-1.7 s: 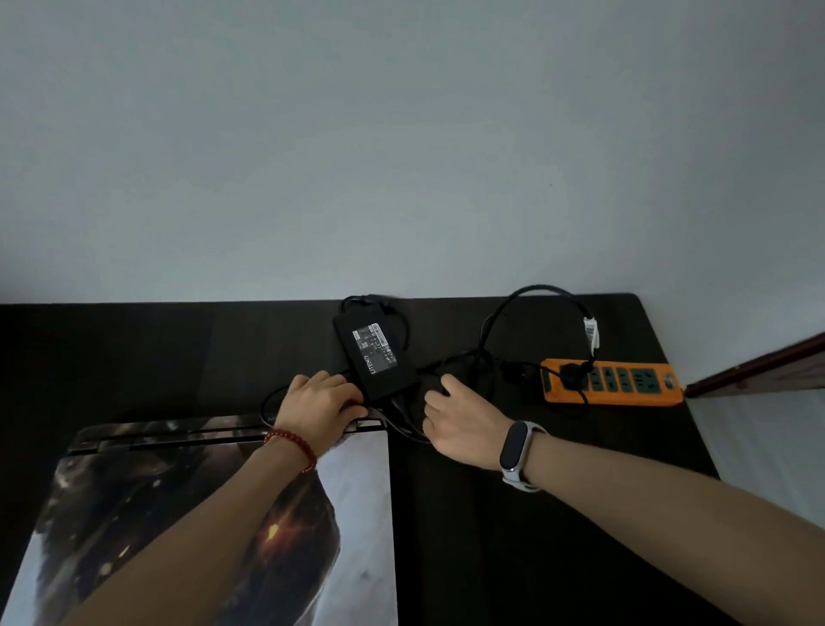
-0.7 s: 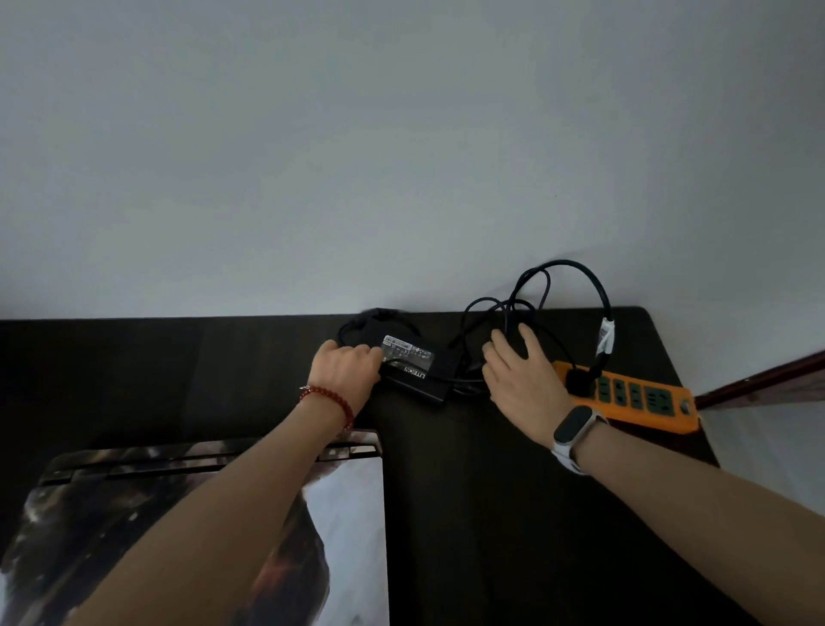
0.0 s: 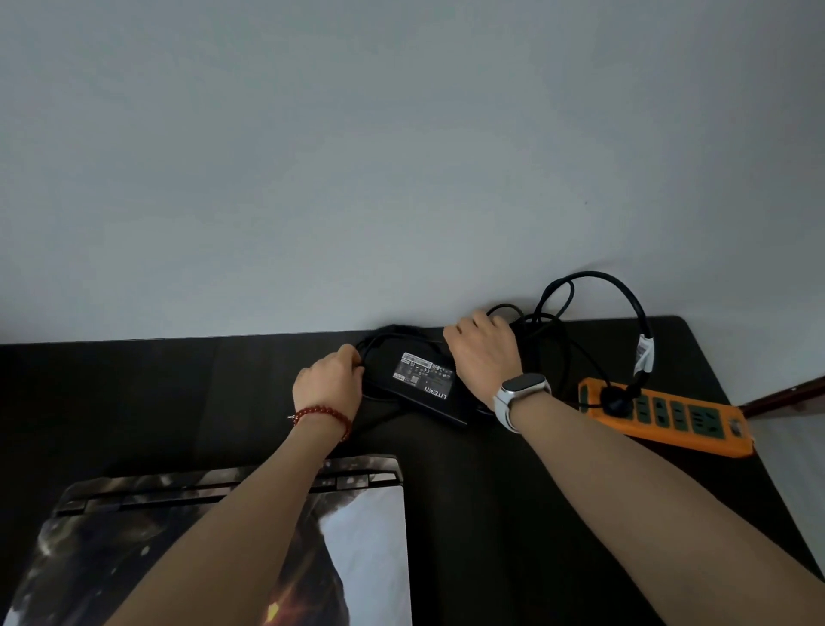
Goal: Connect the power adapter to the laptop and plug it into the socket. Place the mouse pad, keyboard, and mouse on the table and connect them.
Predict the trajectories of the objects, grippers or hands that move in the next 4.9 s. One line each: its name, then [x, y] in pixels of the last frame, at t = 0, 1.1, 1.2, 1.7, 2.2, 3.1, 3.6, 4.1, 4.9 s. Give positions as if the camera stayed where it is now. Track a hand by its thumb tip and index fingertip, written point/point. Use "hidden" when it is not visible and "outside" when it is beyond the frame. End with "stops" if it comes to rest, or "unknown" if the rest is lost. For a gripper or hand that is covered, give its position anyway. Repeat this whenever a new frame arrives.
black power adapter with cable: [424, 377] [427, 352] stops
left hand: [357, 360]/[352, 361] outside outside unknown
right hand: [469, 343]/[461, 344] [393, 625]/[372, 591] outside unknown

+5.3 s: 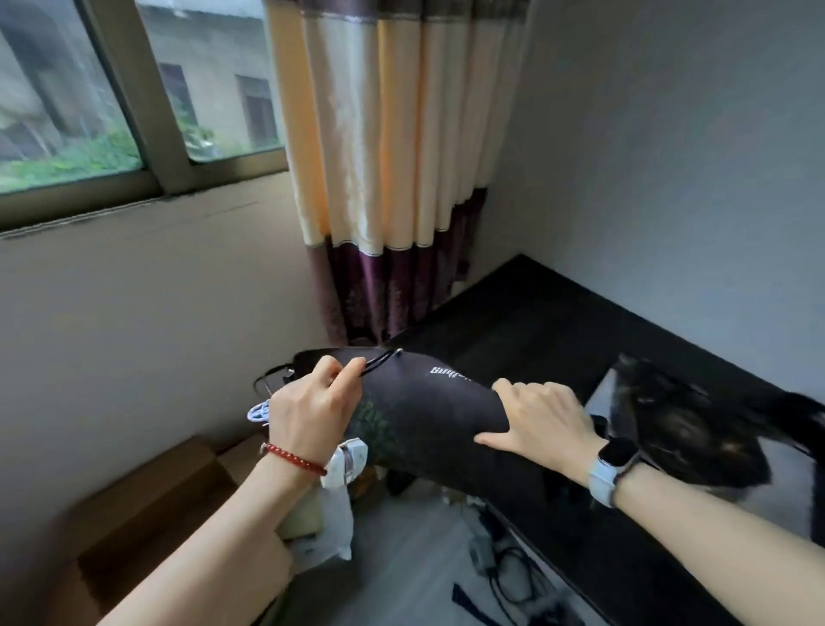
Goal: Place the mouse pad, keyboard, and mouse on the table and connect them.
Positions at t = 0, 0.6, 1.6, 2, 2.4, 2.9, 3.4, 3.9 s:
black mouse pad with green pattern: [432, 423] [780, 590] [730, 557] [713, 553] [722, 550] [696, 553] [751, 565] outside
black wired keyboard: hidden [715, 594] [645, 554] [624, 557] [594, 539] stops
white wired mouse: [346, 462] [660, 570] [616, 533] [613, 536] [623, 528] [611, 530] [640, 542] outside
left hand: [347, 371]/[357, 362] [684, 445]/[678, 435] [687, 467]/[695, 463] [675, 460]/[677, 457] [681, 438]/[669, 439] [671, 434]/[668, 430] [704, 432]/[699, 428] [731, 485]/[733, 479]
right hand: [479, 446]/[511, 408] [789, 592]/outside [754, 574]/[760, 546] [737, 575]/[738, 549] [736, 579]/[743, 551] [770, 567]/[790, 546] outside outside

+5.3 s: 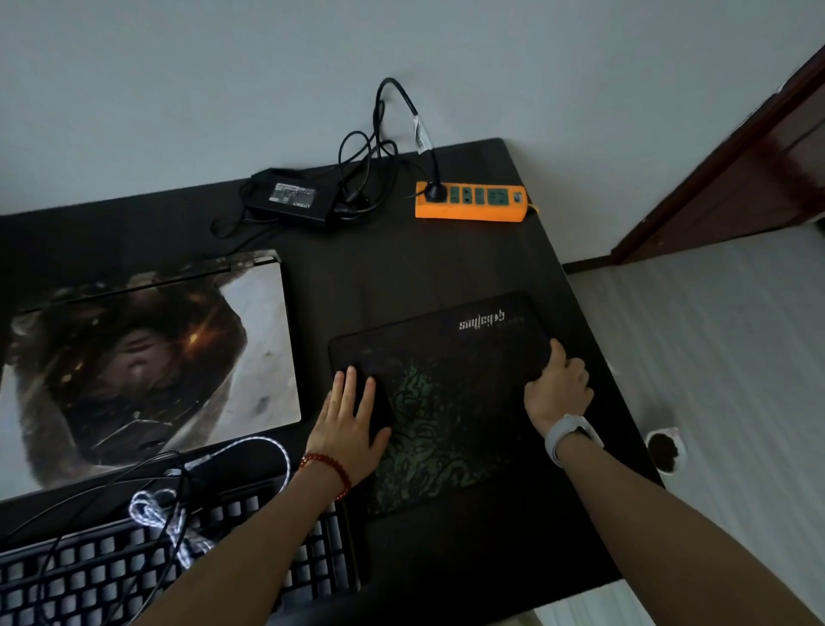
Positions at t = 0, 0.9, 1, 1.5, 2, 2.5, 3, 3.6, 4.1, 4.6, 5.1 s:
black mouse pad with green pattern: [447, 403] [472, 400] [473, 400] [480, 395] [472, 401] stops
left hand: [389, 421]/[367, 371] [416, 430]/[394, 367] [420, 436]/[398, 367] [344, 430]/[337, 386] [214, 592]/[215, 498] [180, 569]/[196, 566] [195, 535]/[197, 547] [158, 568]/[162, 565] outside outside/[150, 549] [195, 558]/[209, 491]
right hand: [536, 381]/[557, 342] [561, 385]/[584, 348] [555, 390]/[583, 355] [450, 405]/[452, 372] [259, 514]/[238, 477] [271, 502]/[259, 476] [282, 512]/[269, 491] outside/[207, 587] outside [161, 601]/[157, 622] [181, 530]/[182, 538]

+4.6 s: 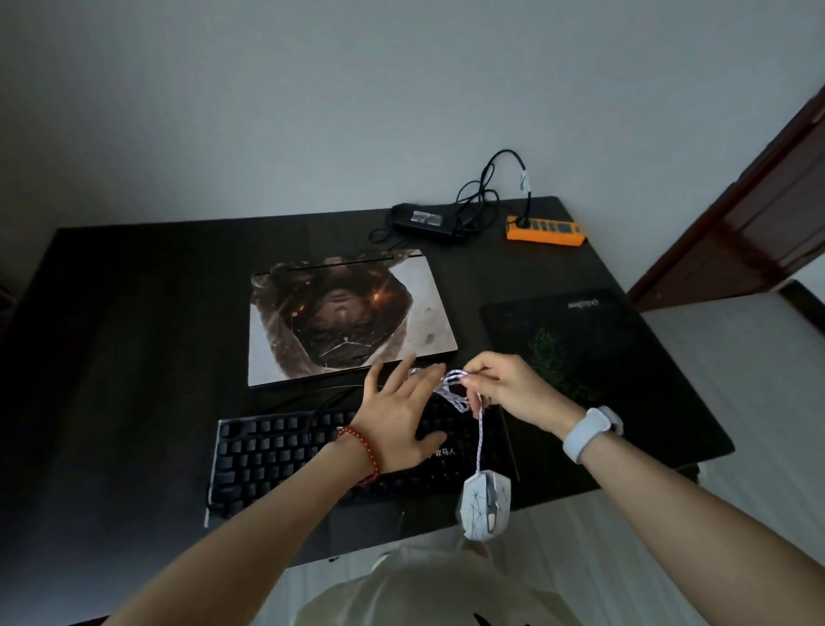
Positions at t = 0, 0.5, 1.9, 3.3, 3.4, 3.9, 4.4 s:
white wired mouse: [485, 505] [496, 441] [559, 337] [569, 337] stops
left hand: [440, 431]/[440, 362] [478, 357]/[482, 324] [491, 282]/[490, 285] [496, 327]/[515, 325] [486, 339]/[505, 330] [454, 304]/[462, 298] [424, 313]/[413, 298]
right hand: [462, 378]/[464, 385] [493, 322]/[496, 324] [546, 341]/[556, 308] [483, 255]/[484, 267] [494, 241]/[496, 241] [526, 205]/[516, 209] [473, 260]/[473, 261]

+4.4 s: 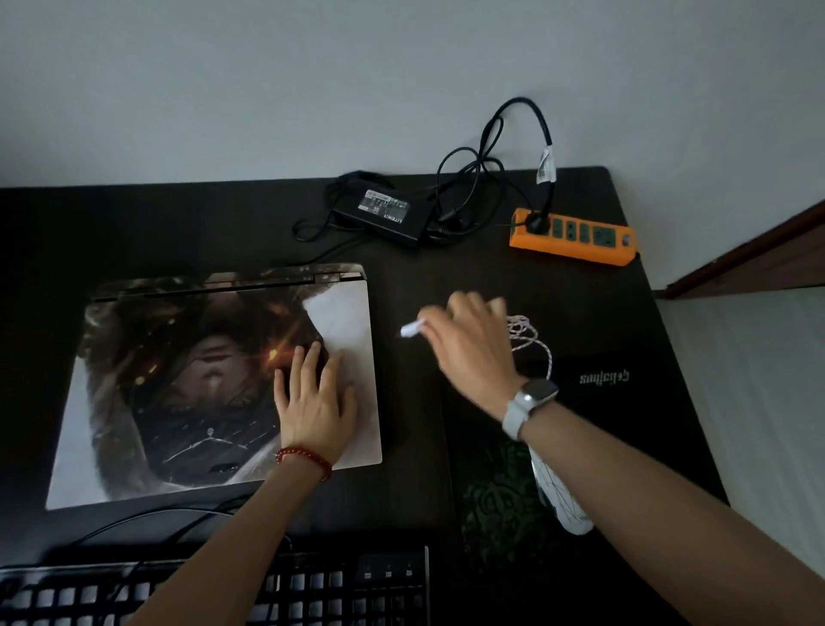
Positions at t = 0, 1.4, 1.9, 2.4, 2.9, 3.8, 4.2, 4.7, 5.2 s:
black wired keyboard: [219, 594] [219, 594] [219, 594] [219, 594] [219, 594] [219, 594] [219, 594] [219, 594] outside
left hand: [346, 386]/[336, 355] [346, 385]/[334, 352] [346, 386]/[332, 353] [347, 386]/[334, 353] [347, 386]/[334, 353] [346, 386]/[334, 353] [348, 387]/[335, 353] [343, 390]/[338, 359] outside/[217, 581]
right hand: [425, 324]/[427, 319] [413, 376]/[395, 368] [404, 371]/[392, 363] [405, 363]/[404, 360] [401, 363]/[402, 355] [393, 375]/[386, 364] [391, 373]/[387, 365] [407, 404]/[393, 374] outside/[295, 545]

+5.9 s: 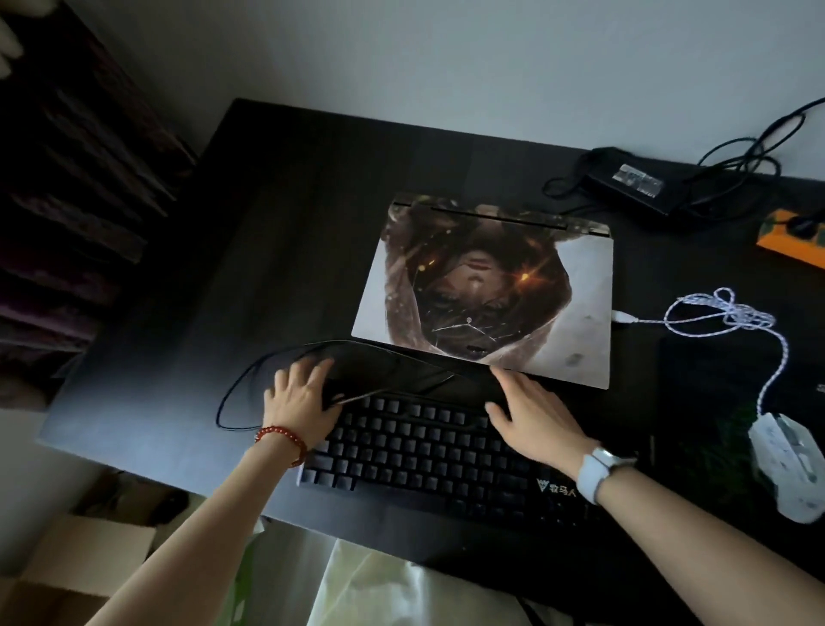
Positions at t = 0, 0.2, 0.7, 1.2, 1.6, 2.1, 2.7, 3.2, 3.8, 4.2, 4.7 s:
black wired keyboard: [470, 458] [460, 462] [460, 462] [460, 462] [460, 462] [460, 462] [462, 456] [450, 460] stops
left hand: [338, 399]/[328, 359] [343, 396]/[345, 370] [336, 399]/[346, 388] [338, 397]/[349, 381] [296, 368]/[313, 346] [323, 408]/[317, 400] [329, 393]/[326, 380] [315, 395]/[314, 380] [296, 410]/[305, 376] [232, 295]/[249, 259] [262, 233]/[277, 252]
right hand: [486, 400]/[493, 359] [440, 369]/[449, 338] [435, 304]/[424, 295] [429, 246]/[420, 227] [448, 274]/[435, 276] [434, 359]/[427, 366] [478, 421]/[474, 409] [462, 420]/[458, 409] [427, 375]/[413, 376] [375, 267]/[367, 257] [313, 296]/[309, 288]

